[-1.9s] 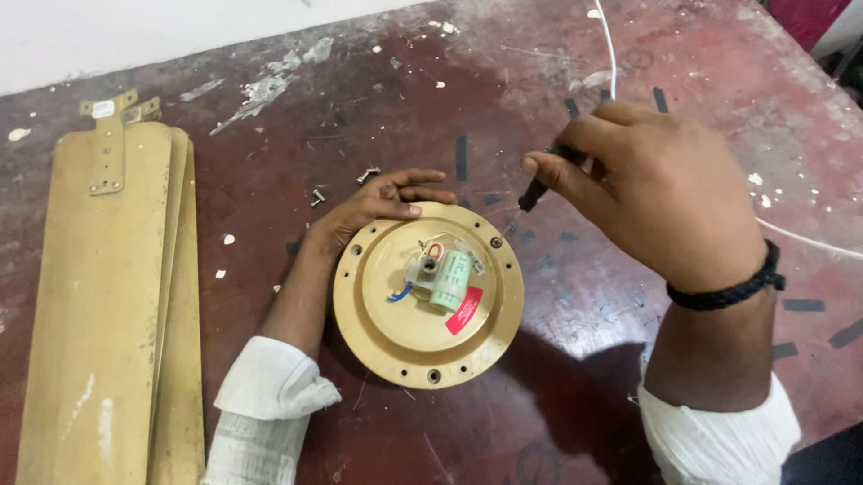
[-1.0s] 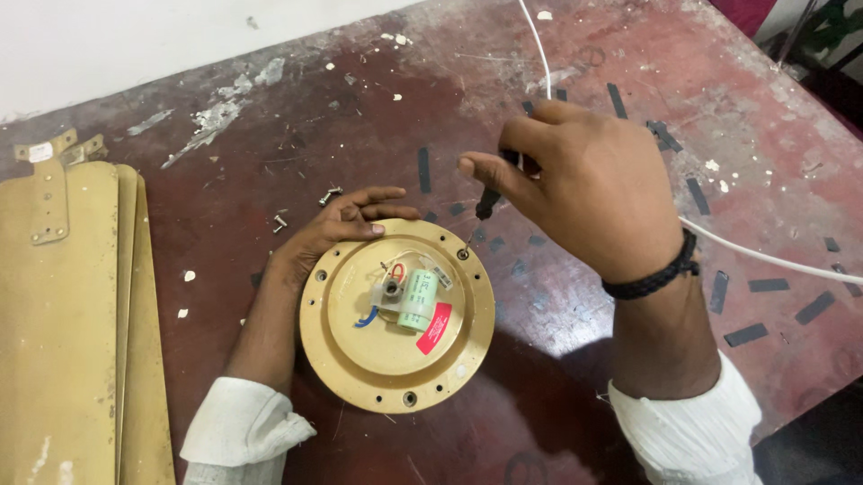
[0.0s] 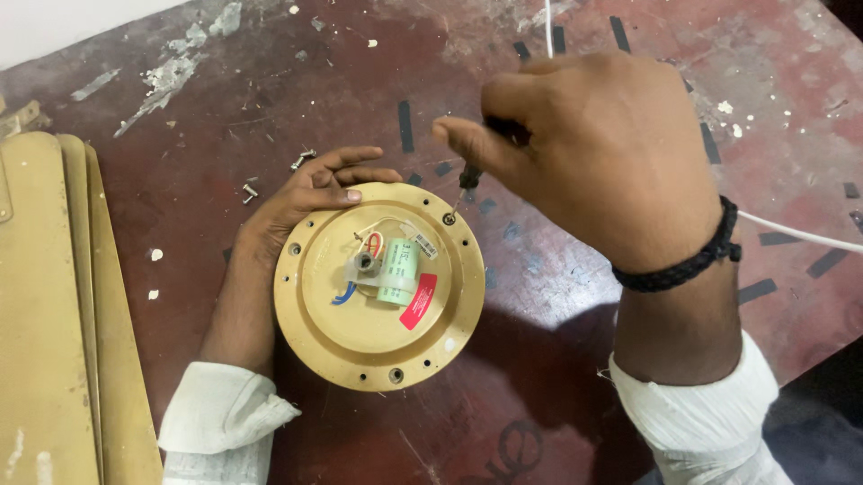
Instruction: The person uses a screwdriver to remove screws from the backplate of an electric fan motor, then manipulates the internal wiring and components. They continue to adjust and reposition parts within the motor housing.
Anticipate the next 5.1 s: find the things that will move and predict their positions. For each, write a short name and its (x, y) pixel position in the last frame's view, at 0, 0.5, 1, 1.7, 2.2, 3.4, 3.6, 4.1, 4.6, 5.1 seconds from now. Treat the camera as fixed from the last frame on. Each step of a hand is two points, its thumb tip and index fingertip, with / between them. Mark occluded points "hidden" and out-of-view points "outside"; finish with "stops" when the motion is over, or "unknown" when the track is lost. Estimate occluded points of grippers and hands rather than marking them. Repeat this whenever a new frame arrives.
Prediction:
black-handled screwdriver: (473, 172) (470, 188) (467, 150) (461, 145) (468, 162) (468, 167) (467, 164) (452, 170) (469, 161) (466, 163)
right hand: (455, 135)/(519, 135) (491, 202)/(451, 158) (422, 145)/(484, 135) (449, 148)/(476, 130) (450, 142)/(437, 106) (429, 171)/(511, 161) (444, 144)/(489, 128) (446, 184)/(455, 146) (453, 141)/(481, 122) (465, 171)/(473, 143)

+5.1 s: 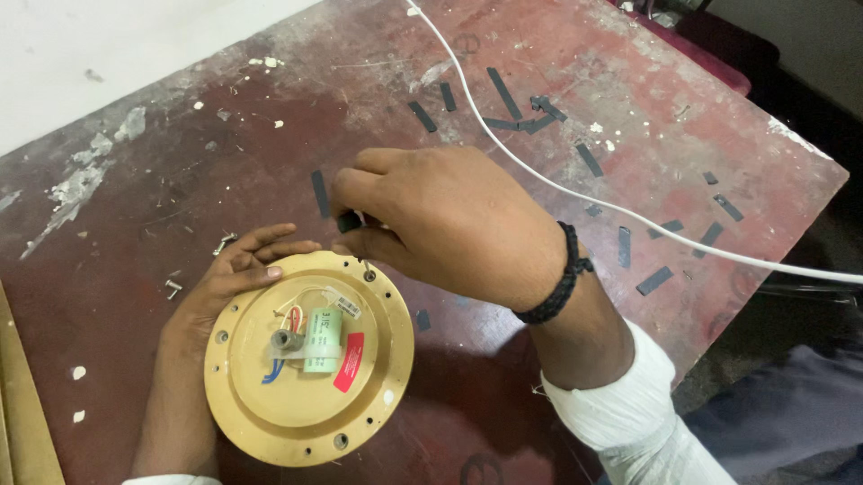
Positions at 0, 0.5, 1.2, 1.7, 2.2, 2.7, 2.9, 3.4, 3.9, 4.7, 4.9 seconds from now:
black-handled screwdriver: (353, 229) (363, 228) (422, 122) (435, 182) (441, 190) (438, 189) (457, 191) (455, 201) (439, 227) (439, 242) (437, 247)
right hand: (354, 236)/(356, 211) (326, 232)/(399, 225) (425, 99)/(459, 91) (450, 196)/(435, 175) (451, 201)/(440, 184) (448, 199)/(437, 188) (463, 200)/(451, 186) (466, 213)/(457, 185) (462, 229)/(458, 208) (457, 242)/(457, 227) (451, 246)/(457, 228)

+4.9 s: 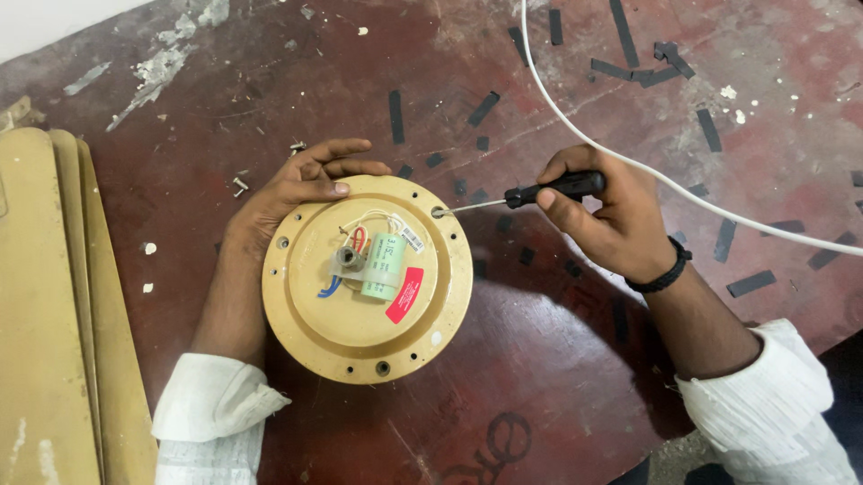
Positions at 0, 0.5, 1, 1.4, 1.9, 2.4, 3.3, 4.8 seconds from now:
black-handled screwdriver: (523, 195) (524, 197) (526, 197) (530, 197) (454, 143) (440, 174) (420, 144) (442, 149)
right hand: (541, 196)/(550, 177) (541, 200)/(553, 176) (543, 198)/(557, 175) (543, 197)/(558, 177) (427, 146)/(470, 132) (432, 158)/(439, 136) (406, 154)/(415, 89) (435, 136)/(444, 94)

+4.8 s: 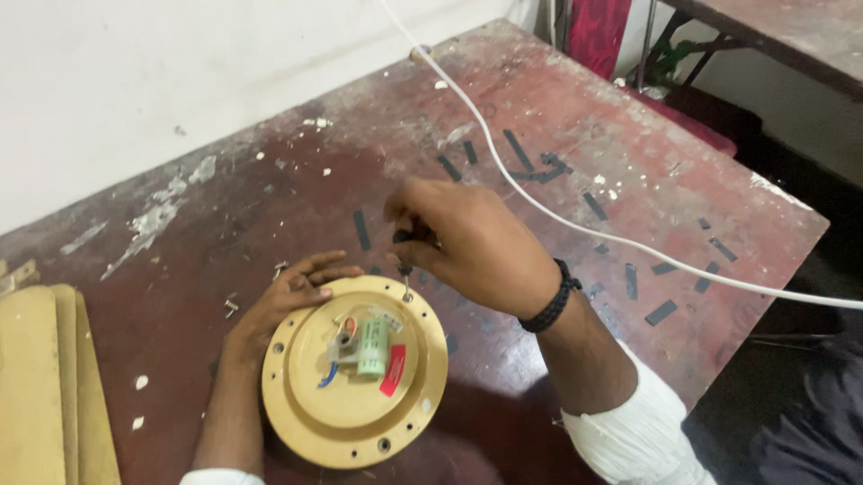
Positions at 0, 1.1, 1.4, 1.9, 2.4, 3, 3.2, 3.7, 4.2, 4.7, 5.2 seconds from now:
black-handled screwdriver: (405, 256) (389, 245) (391, 249) (395, 261) stops
right hand: (398, 248)/(401, 220) (383, 260)/(373, 237) (393, 257)/(382, 228) (396, 260)/(395, 235) (402, 258)/(405, 220) (417, 259)/(399, 240) (398, 262)/(392, 235) (398, 263)/(388, 236) (401, 249)/(394, 228) (404, 257)/(400, 231) (403, 259)/(397, 233)

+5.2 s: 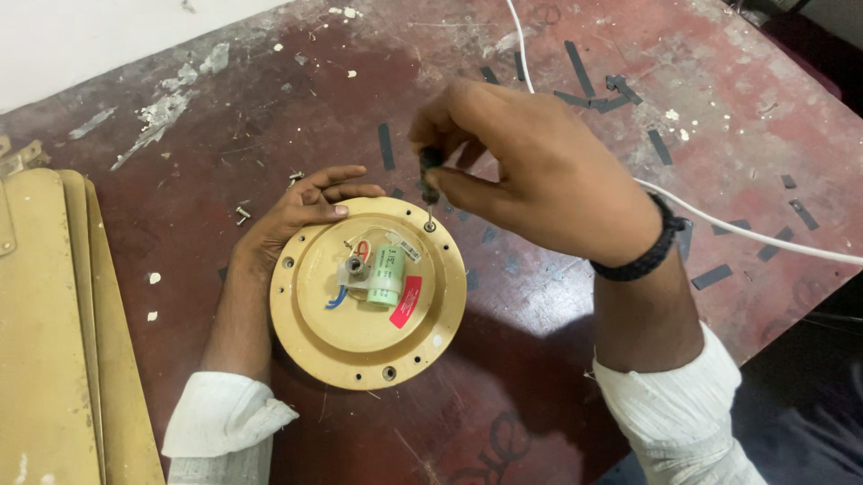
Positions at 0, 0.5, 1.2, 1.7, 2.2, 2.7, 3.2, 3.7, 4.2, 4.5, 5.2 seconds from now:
black-handled screwdriver: (430, 178) (436, 172) (443, 218) (446, 219) (449, 219) (501, 193) (562, 162) (604, 377) (573, 361) (556, 352) (484, 142)
left hand: (346, 210)/(364, 173) (345, 210)/(363, 173) (341, 211)/(359, 174) (335, 207)/(347, 176) (334, 204)/(344, 174) (335, 204)/(347, 174) (344, 211)/(359, 175) (353, 209)/(371, 174) stops
right hand: (436, 176)/(431, 140) (434, 167)/(427, 135) (427, 230)/(437, 211) (433, 224)/(439, 211) (424, 224)/(438, 215) (429, 226)/(436, 214) (524, 160)/(538, 134) (553, 277)/(571, 251) (464, 359)/(502, 344) (562, 352)/(561, 307) (479, 162)/(505, 108)

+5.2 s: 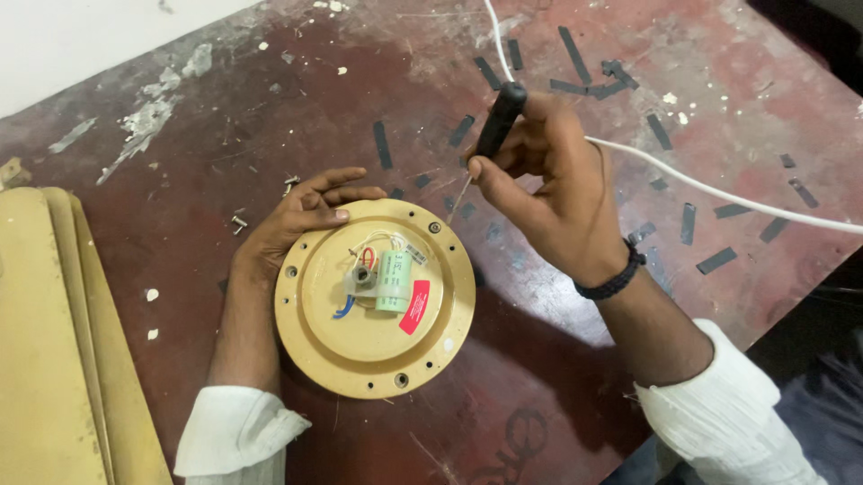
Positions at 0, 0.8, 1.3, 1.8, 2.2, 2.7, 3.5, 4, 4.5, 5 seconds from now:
black-handled screwdriver: (485, 145) (448, 179) (461, 149) (459, 152) (432, 163) (413, 180) (429, 195) (431, 196) (430, 173) (429, 191)
left hand: (347, 215)/(364, 173) (353, 212)/(370, 173) (349, 213)/(366, 175) (344, 214)/(358, 177) (340, 209)/(353, 167) (417, 199)/(425, 171) (441, 216)/(432, 168) (440, 216)/(437, 180) (433, 214)/(412, 185) (436, 216)/(434, 180)
right hand: (481, 167)/(506, 109) (451, 198)/(443, 134) (435, 157)/(447, 111) (428, 173)/(442, 133) (412, 179)/(411, 146) (414, 188)/(416, 151) (427, 195)/(428, 171) (433, 211)/(417, 173) (408, 186)/(459, 157) (433, 181)/(437, 156)

